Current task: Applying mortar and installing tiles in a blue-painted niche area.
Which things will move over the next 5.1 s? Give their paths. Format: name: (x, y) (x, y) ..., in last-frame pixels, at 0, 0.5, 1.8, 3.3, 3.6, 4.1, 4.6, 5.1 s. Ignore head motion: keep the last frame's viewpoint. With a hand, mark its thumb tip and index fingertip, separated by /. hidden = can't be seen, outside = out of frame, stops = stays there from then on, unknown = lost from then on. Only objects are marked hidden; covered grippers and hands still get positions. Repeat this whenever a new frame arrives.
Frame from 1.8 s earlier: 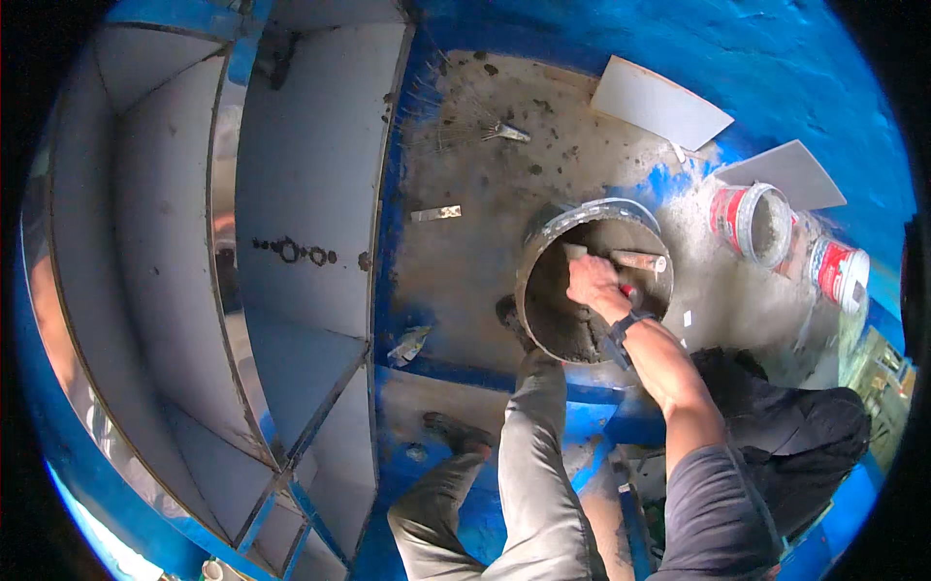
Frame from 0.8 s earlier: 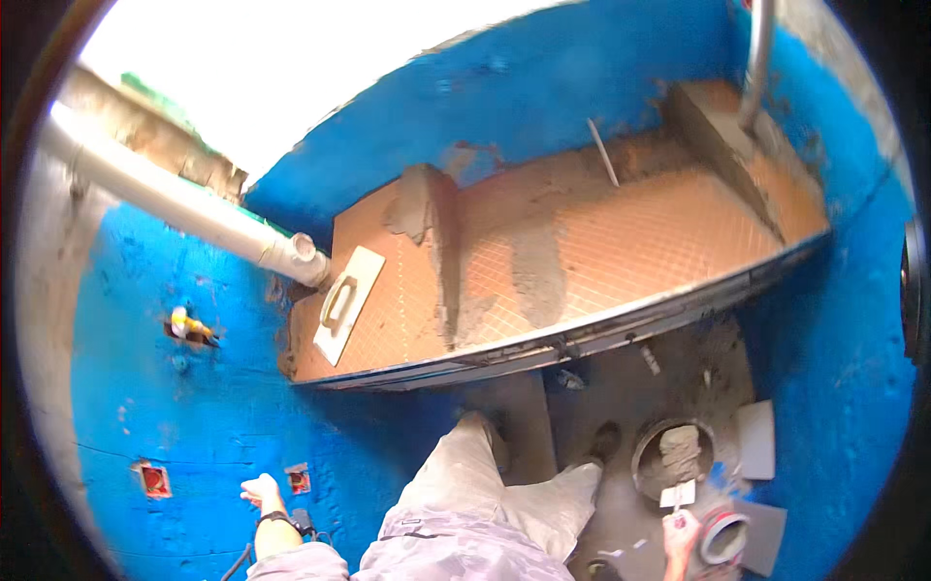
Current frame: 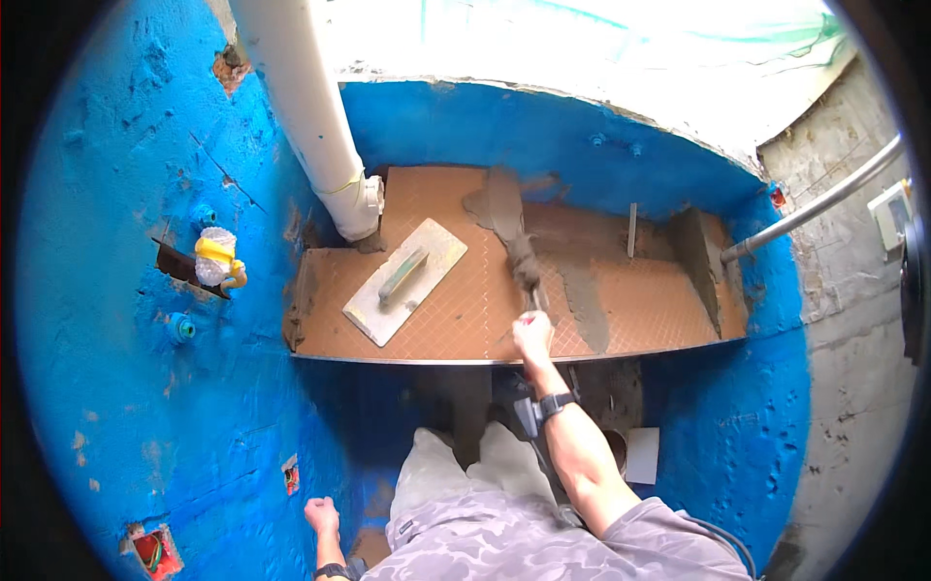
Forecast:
red-handled steel trowel: (535, 299) (542, 322) (539, 237) (529, 213) (524, 257) (547, 306) (514, 291) (518, 210)
left hand: (327, 498)/(328, 502) (345, 523)/(347, 526) (358, 558)/(361, 561) (336, 538)/(338, 542) (342, 548)/(343, 551) (342, 532)/(343, 536) (333, 527)/(335, 530) (351, 526)/(357, 531)
right hand: (519, 321)/(523, 318) (526, 358)/(538, 353) (550, 240)/(557, 237) (539, 216)/(542, 216) (535, 262)/(539, 260) (553, 312)/(555, 320) (515, 292)/(517, 298) (522, 212)/(524, 219)

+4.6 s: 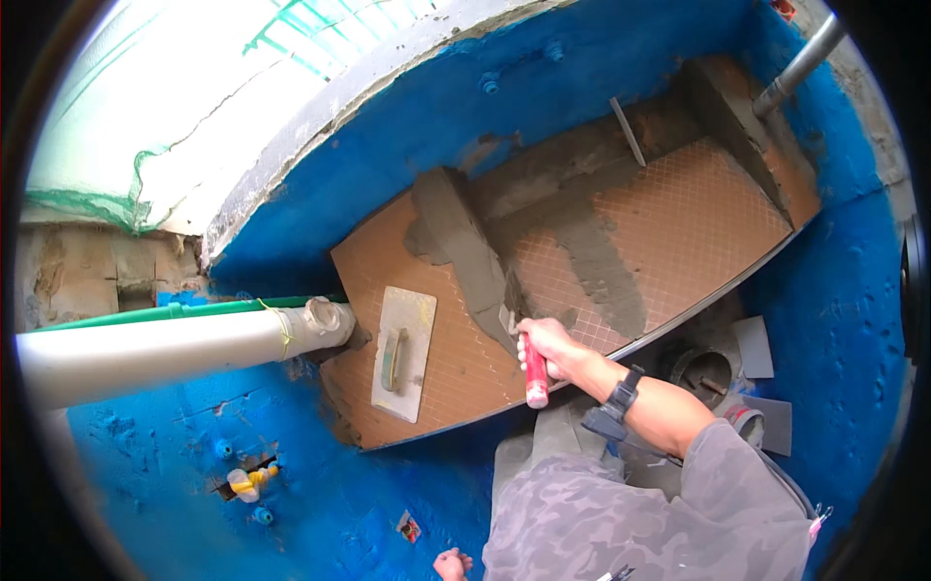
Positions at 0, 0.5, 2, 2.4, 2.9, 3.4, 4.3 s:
red-handled steel trowel: (515, 328) (479, 229) (535, 302) (624, 388) (738, 447) (694, 377) (745, 398)
left hand: (452, 547)/(454, 549) (460, 548)/(465, 551) (438, 535)/(441, 537) (440, 493)/(440, 495) (475, 462)/(473, 462) (458, 513)/(452, 512) (536, 520)/(533, 522)
right hand: (518, 327)/(520, 337) (485, 226)/(490, 237) (545, 302)/(551, 311) (635, 403)/(644, 410) (729, 455)/(728, 457) (689, 379)/(691, 379) (747, 421)/(747, 418)

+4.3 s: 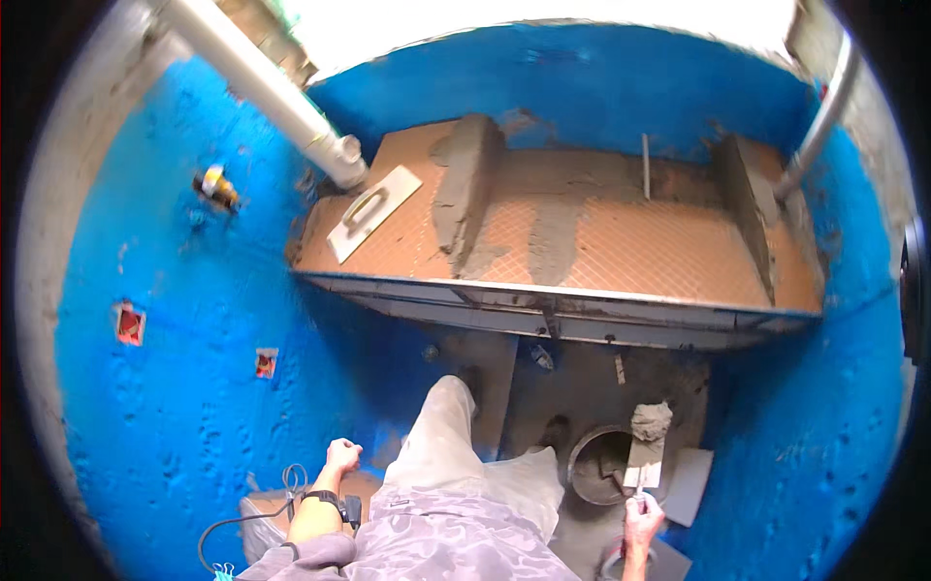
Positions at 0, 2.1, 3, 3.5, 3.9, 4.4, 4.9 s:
red-handled steel trowel: (643, 472) (449, 232) (506, 257) stops
left hand: (361, 450)/(358, 451) outside (496, 551)/(495, 551) (499, 546)/(497, 547) (495, 545)/(495, 546) stops
right hand: (632, 500)/(634, 499) (454, 234)/(454, 233) (522, 261)/(528, 250) stops

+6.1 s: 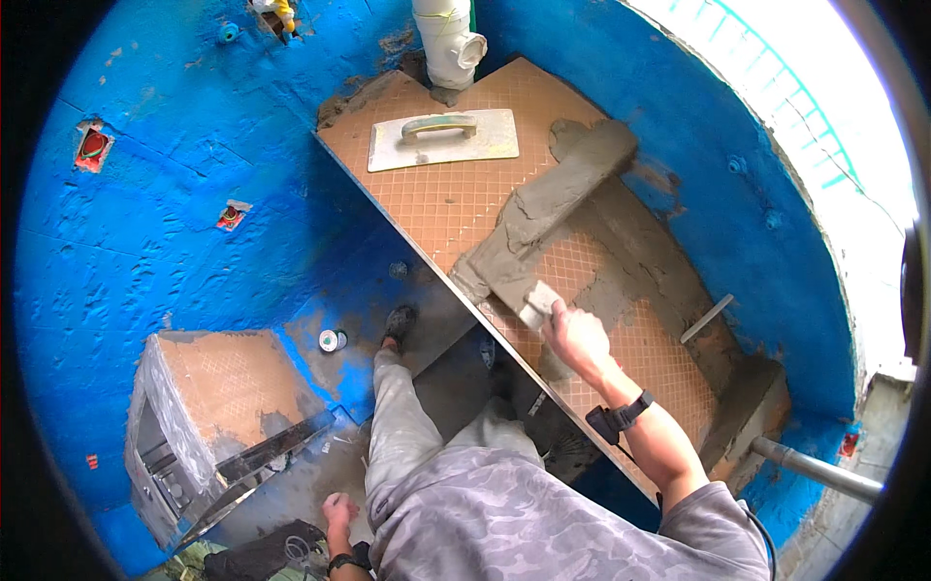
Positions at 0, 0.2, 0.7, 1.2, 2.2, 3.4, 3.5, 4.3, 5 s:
red-handled steel trowel: (540, 304) (568, 288) (575, 285) (550, 273) (568, 287) (628, 247) (641, 247) (542, 207) (586, 255)
left hand: (344, 493)/(345, 493) (342, 491)/(343, 491) (338, 495)/(338, 494) (345, 511)/(347, 512) (355, 488)/(354, 485) (349, 484)/(349, 484) (352, 479)/(352, 478) (388, 500)/(390, 501) (363, 488)/(363, 486)
right hand: (552, 319)/(564, 313) (575, 308)/(589, 305) (593, 313)/(605, 308) (573, 290)/(579, 282) (583, 296)/(591, 299) (655, 293)/(663, 284) (662, 282)/(670, 275) (576, 216)/(578, 212) (601, 263)/(610, 261)

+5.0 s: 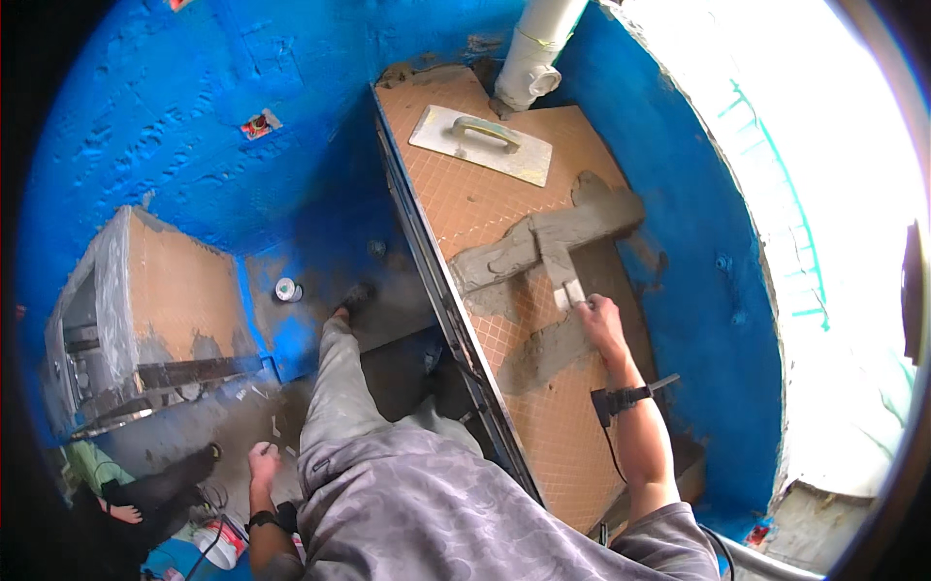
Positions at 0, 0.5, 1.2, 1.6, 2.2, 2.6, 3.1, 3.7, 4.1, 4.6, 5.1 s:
red-handled steel trowel: (567, 292) (531, 315) (513, 354) (562, 371) (544, 356) (461, 413) (422, 412) (389, 444) (386, 477) (376, 494) (352, 471)
clear plastic cup with red label: hidden hidden (154, 466) (150, 385) (350, 108) (415, 95) (371, 103) (392, 144) (415, 174) (449, 184) (550, 147)
left hand: (275, 445)/(275, 443) (263, 414)/(262, 415) (158, 471)/(148, 457) (171, 373)/(149, 384) (368, 131)/(345, 98) (418, 116)/(412, 88) (370, 125)/(370, 95) (379, 169)/(395, 131) (395, 199)/(420, 157) (427, 207)/(453, 172) (540, 170)/(545, 136)
right hand: (578, 303)/(585, 305) (544, 328)/(547, 330) (527, 369)/(530, 381) (567, 397)/(568, 410) (537, 380)/(528, 390) (448, 430)/(431, 438) (409, 430)/(398, 435) (383, 459)/(370, 459) (363, 487)/(351, 485) (353, 503)/(342, 497) (330, 477)/(320, 470)

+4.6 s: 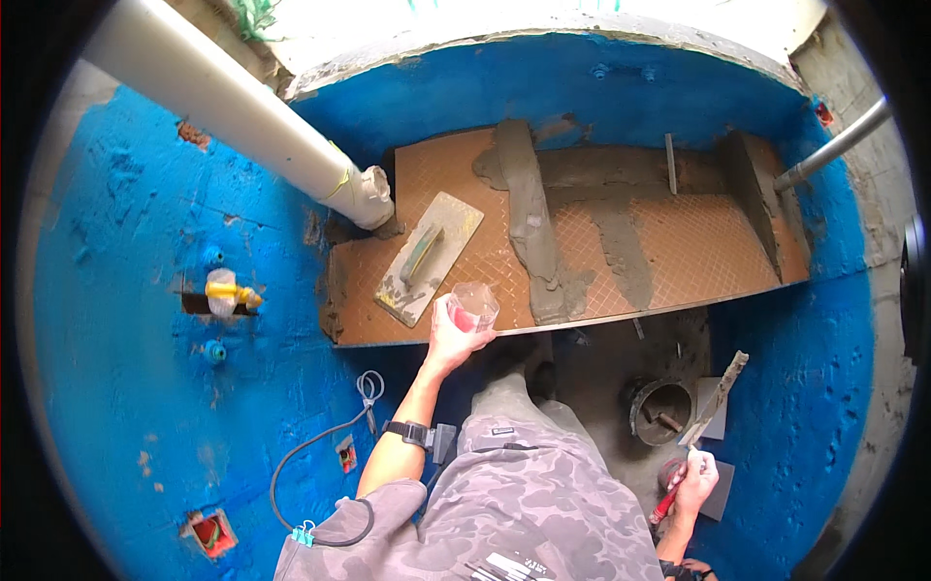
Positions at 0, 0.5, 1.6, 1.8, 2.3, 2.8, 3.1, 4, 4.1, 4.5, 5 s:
red-handled steel trowel: (694, 433) (675, 446) (670, 439) (670, 437) (673, 432) (671, 437) stops
clear plastic cup with red label: (471, 308) (452, 201) (398, 230) (395, 246) (408, 197) (424, 202) (458, 252) (443, 277) (439, 273) (435, 264) (408, 264)
left hand: (491, 333)/(458, 299) (476, 219)/(437, 200) (425, 240)/(387, 231) (423, 254)/(386, 245) (435, 201)/(400, 196) (453, 207)/(414, 202) (481, 269)/(445, 245) (466, 296)/(429, 271) (461, 290)/(422, 264) (457, 277)/(421, 255) (428, 276)/(402, 255)
right hand: (695, 451)/(688, 458) (675, 462)/(667, 468) (669, 458)/(661, 465) (670, 454)/(661, 463) (673, 453)/(665, 463) (667, 460)/(659, 470) (663, 456)/(657, 460) stops

